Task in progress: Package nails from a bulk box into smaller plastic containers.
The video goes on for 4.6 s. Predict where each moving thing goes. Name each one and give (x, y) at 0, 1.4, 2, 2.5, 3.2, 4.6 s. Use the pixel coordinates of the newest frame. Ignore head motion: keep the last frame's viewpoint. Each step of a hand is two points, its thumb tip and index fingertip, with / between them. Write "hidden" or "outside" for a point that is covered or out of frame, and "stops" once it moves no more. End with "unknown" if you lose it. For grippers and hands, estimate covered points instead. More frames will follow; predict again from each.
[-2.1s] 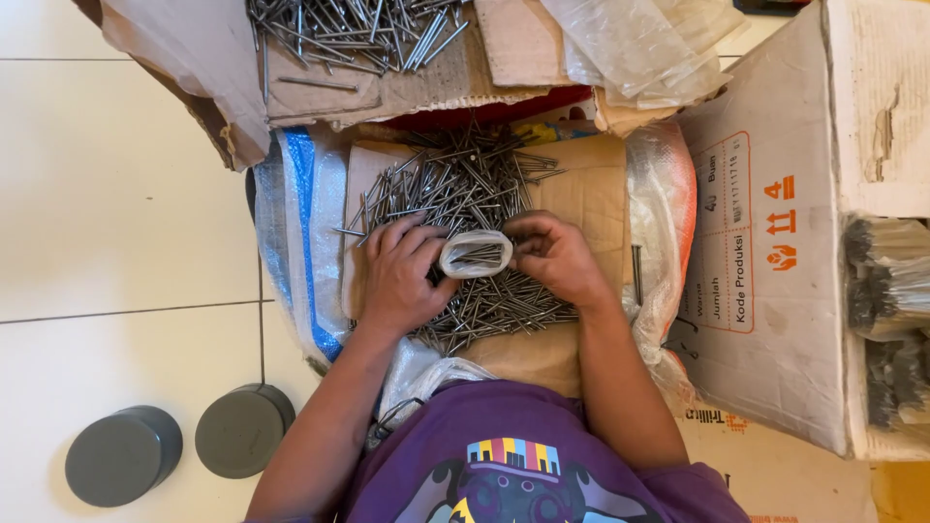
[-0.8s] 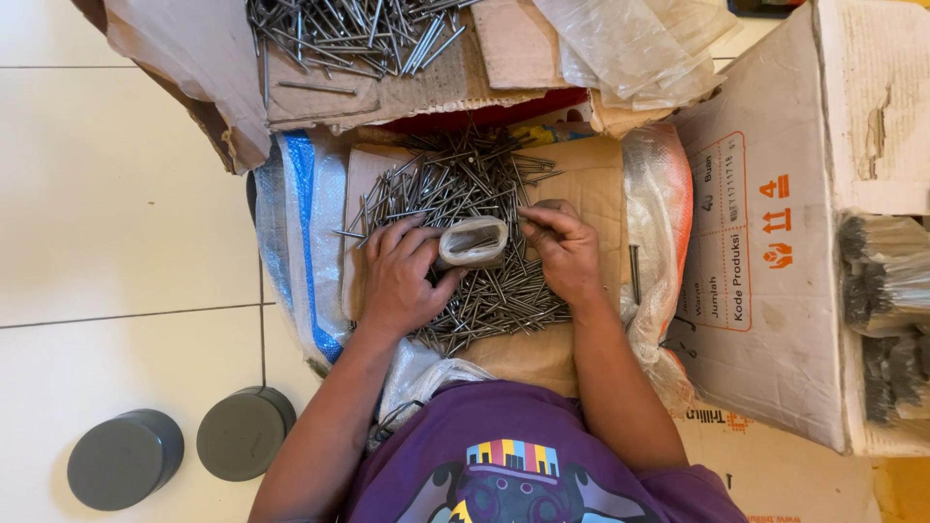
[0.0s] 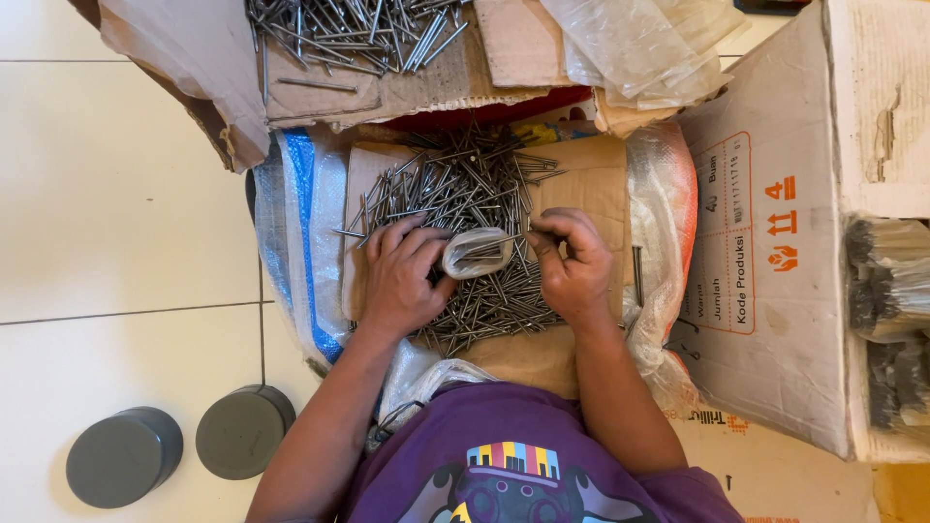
left hand: (460, 269)/(448, 250) (464, 270)/(454, 251) (462, 272)/(463, 252) (460, 274)/(439, 230) (457, 272)/(448, 241) (463, 266)/(450, 251)
right hand: (527, 231)/(534, 224) (506, 239)/(515, 237) (497, 254)/(505, 226) (498, 253)/(503, 227) (512, 254)/(508, 241) (519, 246)/(515, 224)

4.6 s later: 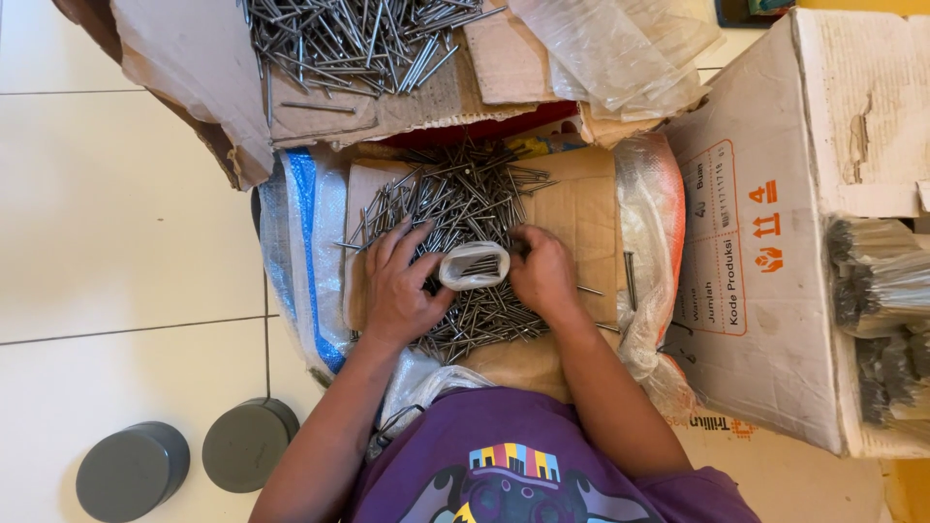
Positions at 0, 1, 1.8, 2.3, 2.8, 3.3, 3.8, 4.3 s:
small bunch of steel nails: hidden hidden hidden hidden hidden (538, 230) (535, 270) (523, 269)
right hand: (514, 254)/(510, 233) (506, 264)/(499, 260) (511, 267)/(510, 256) (523, 245)/(518, 238) (508, 263)/(503, 237) (550, 235)/(548, 224) (517, 261)/(515, 257) (518, 261)/(515, 257)

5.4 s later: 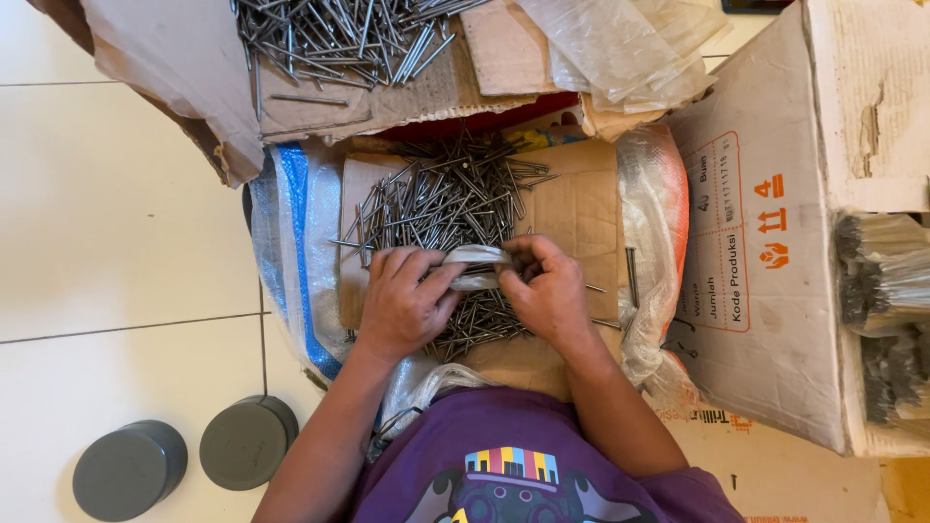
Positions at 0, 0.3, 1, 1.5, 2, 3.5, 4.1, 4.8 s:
left hand: (460, 280)/(458, 266) (458, 282)/(439, 247) (462, 273)/(443, 254) stops
right hand: (500, 269)/(503, 248) (522, 237)/(524, 227) (506, 260)/(504, 237) (512, 267)/(507, 253) (532, 239)/(531, 235) (503, 257)/(497, 251) (521, 241)/(522, 232) (521, 254)/(519, 239)

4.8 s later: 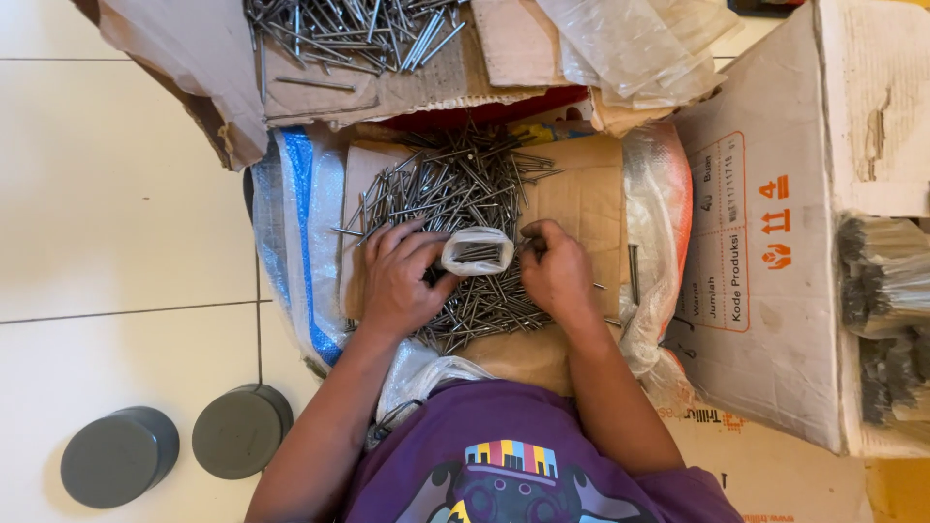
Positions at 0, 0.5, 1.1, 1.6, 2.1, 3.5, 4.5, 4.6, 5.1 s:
small clear plastic bag of nails: (477, 251) (476, 253) (471, 240) (476, 255) (471, 258) (474, 259) stops
small bunch of steel nails: hidden hidden (534, 244) (545, 247) (481, 259) hidden hidden hidden hidden
left hand: (466, 270)/(450, 251) (467, 270)/(451, 252) (463, 271)/(447, 251) (460, 271)/(450, 254) (460, 275)/(452, 252) (461, 272)/(452, 254) (457, 279)/(444, 233) (457, 275)/(448, 246) (448, 271)/(444, 256)
right hand: (525, 251)/(523, 235) (517, 268)/(512, 241) (517, 245)/(515, 233) (534, 252)/(556, 232) (485, 261)/(487, 253) (499, 251)/(503, 230) (534, 239)/(535, 218) (519, 259)/(517, 230) (506, 277)/(502, 235)

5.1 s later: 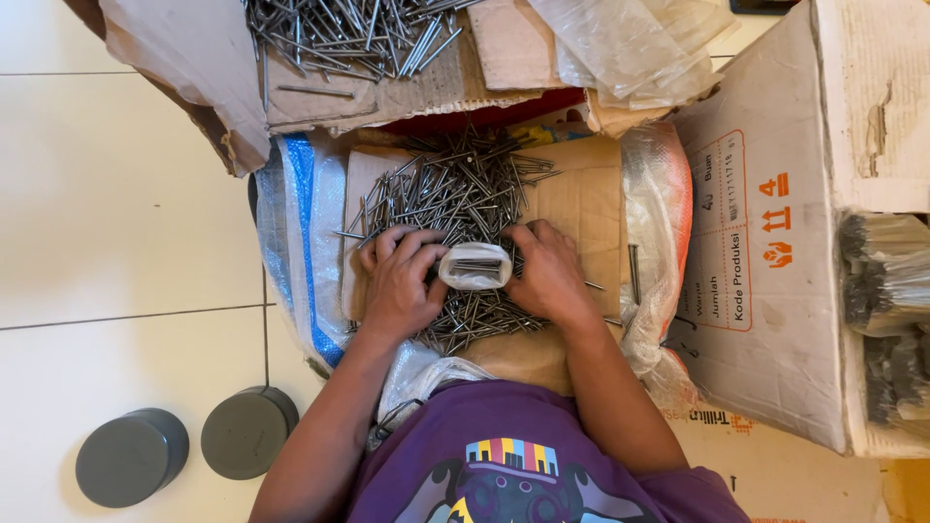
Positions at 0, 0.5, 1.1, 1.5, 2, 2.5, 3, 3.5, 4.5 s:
left hand: (448, 272)/(445, 257) (447, 273)/(444, 260) (457, 276)/(446, 256) (460, 272)/(448, 259) (465, 276)/(449, 255) (461, 274)/(451, 252) (468, 284)/(458, 253) (462, 280)/(457, 260) (456, 262)/(450, 265)
right hand: (506, 277)/(502, 235) (513, 258)/(510, 236) (525, 232)/(522, 222) (533, 246)/(527, 237) (504, 269)/(499, 268) (474, 282)/(482, 258) (496, 279)/(494, 274) (500, 285)/(497, 280) (490, 284)/(493, 264)

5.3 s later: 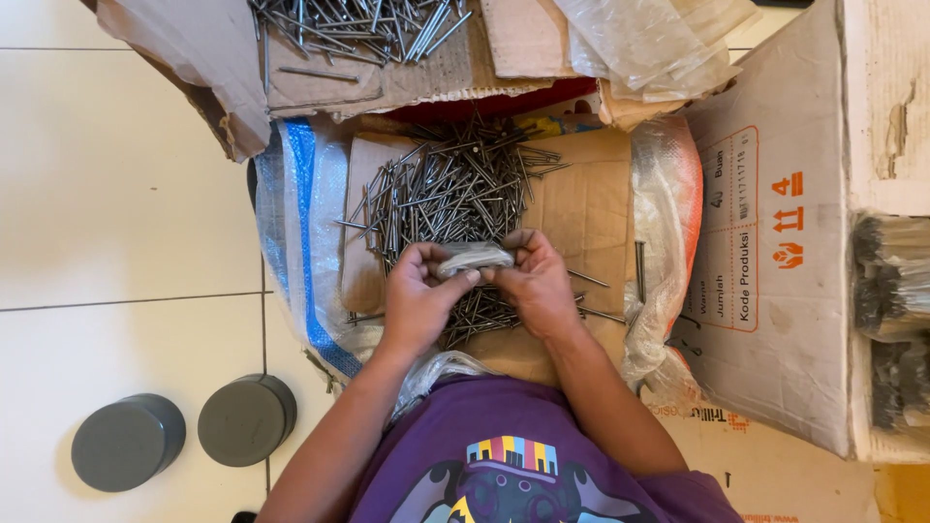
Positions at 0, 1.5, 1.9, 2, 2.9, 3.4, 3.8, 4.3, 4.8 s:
left hand: (482, 279)/(451, 258) (443, 269)/(444, 265) (452, 277)/(448, 248) (460, 269)/(448, 246) stops
right hand: (483, 271)/(507, 240) (496, 264)/(495, 239) (529, 249)/(520, 222) (514, 262)/(508, 240) (531, 268)/(514, 255) (514, 268)/(514, 263) (547, 216)/(543, 210) (551, 219)/(549, 207) (516, 248)/(507, 231)

